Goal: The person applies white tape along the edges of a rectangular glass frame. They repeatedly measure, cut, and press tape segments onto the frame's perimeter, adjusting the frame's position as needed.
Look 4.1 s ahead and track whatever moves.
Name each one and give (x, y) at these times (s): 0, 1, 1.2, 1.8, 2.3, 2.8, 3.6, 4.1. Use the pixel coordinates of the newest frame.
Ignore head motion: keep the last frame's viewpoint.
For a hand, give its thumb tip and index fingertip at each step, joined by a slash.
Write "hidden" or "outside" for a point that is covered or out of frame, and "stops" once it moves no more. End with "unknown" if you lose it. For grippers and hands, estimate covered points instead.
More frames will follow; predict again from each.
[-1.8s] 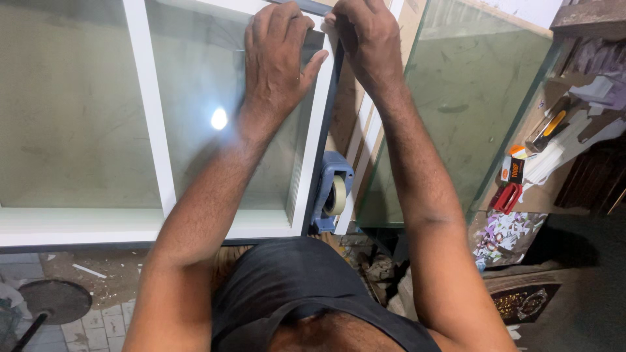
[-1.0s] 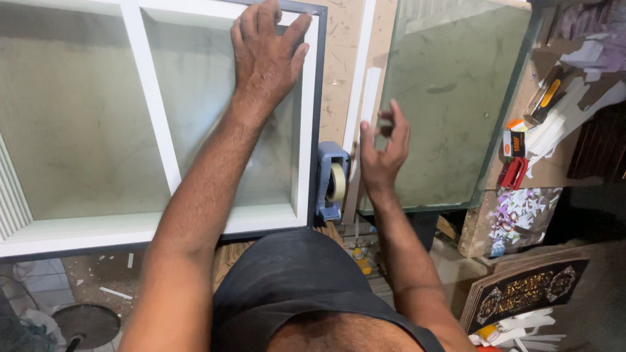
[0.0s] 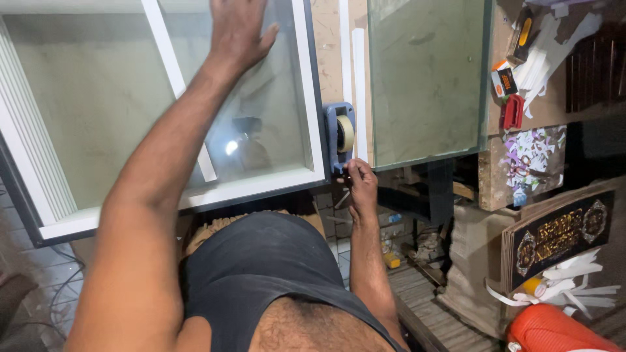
short white strip: (176, 83) (125, 128) (128, 130) (151, 157) (100, 131) (134, 121) (127, 119) (126, 111)
right hand: (352, 163)/(346, 165) (337, 196)/(342, 195) (332, 216)/(336, 214) (234, 228)/(249, 212) (156, 185)/(178, 157) (165, 176)/(180, 152) (148, 170)/(171, 144) (171, 162)/(188, 146)

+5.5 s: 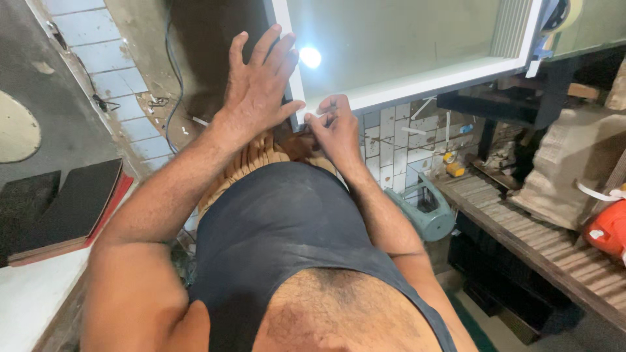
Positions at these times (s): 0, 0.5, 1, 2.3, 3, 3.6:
short white strip: (286, 34) (291, 24) outside (222, 34) stops
left hand: (300, 107)/(292, 54) (304, 107)/(300, 54) (304, 104)/(300, 53) (267, 154)/(273, 146) (396, 144)/(382, 138) (478, 120)/(473, 96)
right hand: (308, 116)/(324, 107) (319, 121)/(320, 112) (320, 130)/(318, 122) (529, 75)/(518, 78) (523, 82)/(525, 81) (470, 120)/(484, 102)

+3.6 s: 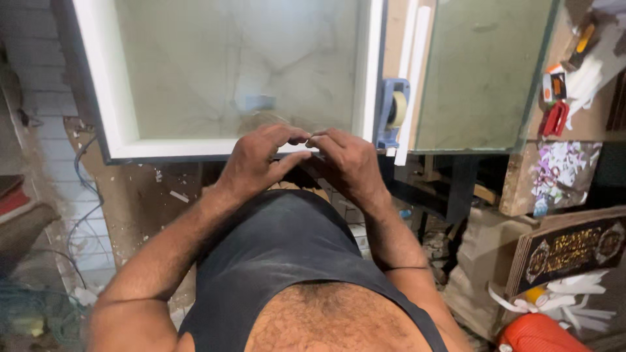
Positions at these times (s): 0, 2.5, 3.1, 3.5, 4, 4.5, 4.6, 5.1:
left hand: (306, 156)/(303, 135) (187, 39)/(142, 18) (173, 37)/(142, 9) (181, 31)/outside (162, 37)/outside (183, 155)/(178, 152) (206, 158)/(199, 155) (205, 154)/(187, 150)
right hand: (305, 158)/(313, 142) outside (121, 10)/outside outside (238, 67)/(253, 42) (402, 238)/(400, 241) (410, 238)/(407, 243) (408, 194)/(436, 191)

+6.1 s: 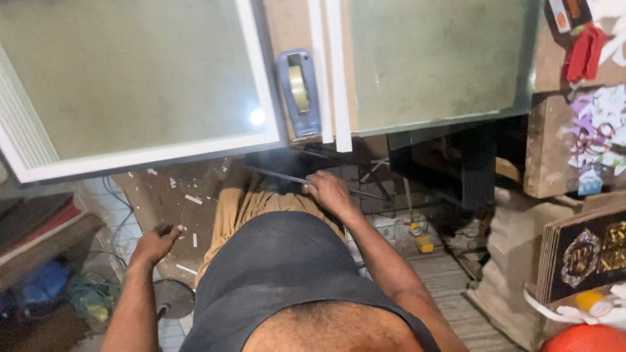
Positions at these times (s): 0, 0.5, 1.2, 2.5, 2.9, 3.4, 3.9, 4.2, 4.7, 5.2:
black rectangular frame: (279, 177) (89, 217) (110, 57) (148, 48) (125, 60) stops
clear glass pane: hidden hidden hidden hidden hidden hidden hidden (311, 178) (166, 111) (138, 75)
left hand: (182, 228)/(170, 226) (133, 223)/(111, 213) (60, 186)/outside (67, 182)/(48, 172) (162, 220)/(150, 218) (207, 222)/(199, 220) (197, 199)/(199, 196) (119, 183)/(117, 158) outside outside
right hand: (304, 184)/(307, 177) (279, 173)/(268, 161) (282, 66)/(300, 52) (318, 151)/(323, 146) (405, 146)/(420, 148) (421, 140)/(415, 144) (452, 188)/(455, 192) (443, 206)/(449, 208) (339, 166)/(346, 172) (288, 114)/(297, 83)

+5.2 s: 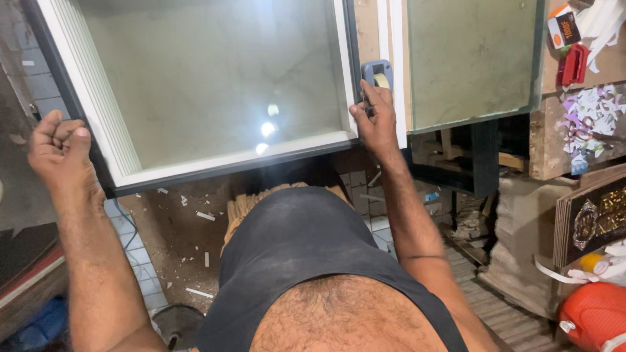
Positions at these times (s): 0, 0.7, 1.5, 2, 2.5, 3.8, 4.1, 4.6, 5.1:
bunch of white strips: (398, 68) (398, 68) (398, 68) (398, 68) (398, 68) (398, 68) (398, 68) (398, 68) (428, 89)
left hand: (84, 133)/(57, 114) (105, 145)/(83, 128) (101, 157)/(33, 136) (112, 189)/(97, 179) (112, 188)/(96, 186) (318, 158)/(329, 105) (317, 160)/(331, 110) (325, 158)/(328, 111) (326, 158)/(328, 111)
right hand: (353, 109)/(362, 81) (350, 109)/(360, 84) (356, 111)/(372, 84) (358, 137)/(363, 131) (358, 140)/(366, 136) (367, 134)/(375, 128) (407, 147)/(409, 149) (401, 143)/(399, 143) (401, 146)/(410, 148)

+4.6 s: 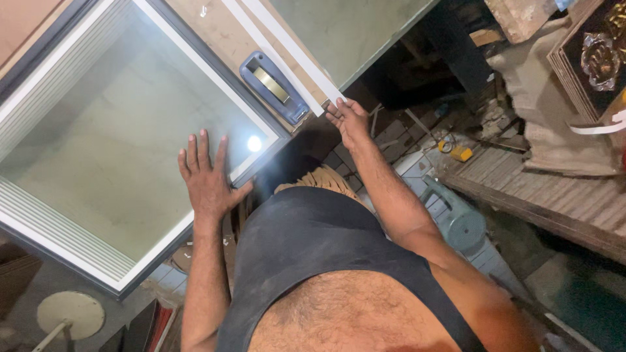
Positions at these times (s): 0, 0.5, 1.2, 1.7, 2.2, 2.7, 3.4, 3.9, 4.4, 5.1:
long white strip: (269, 51) (269, 51) (269, 51) (242, 50) (238, 41) (255, 32) (215, 73) (149, 227) (180, 224) (197, 211)
bunch of white strips: (293, 51) (298, 52) (291, 50) (243, 49) (253, 33) (273, 31) (259, 60) stops
left hand: (255, 178)/(224, 137) (255, 177)/(223, 138) (249, 181)/(220, 141) (234, 173)/(203, 142) (213, 170)/(211, 150) (206, 185)/(206, 169) (218, 165)/(225, 146) (69, 286)/(67, 284) (109, 296)/(98, 295) (108, 291)/(104, 291)
right hand: (339, 100)/(340, 101) (331, 111)/(344, 105) (315, 115)/(317, 107) (284, 114)/(286, 97) (310, 92)/(311, 79) (323, 92)/(324, 87) (262, 140)/(261, 133) (247, 142)/(249, 135) (255, 147)/(260, 131) (301, 114)/(306, 105)

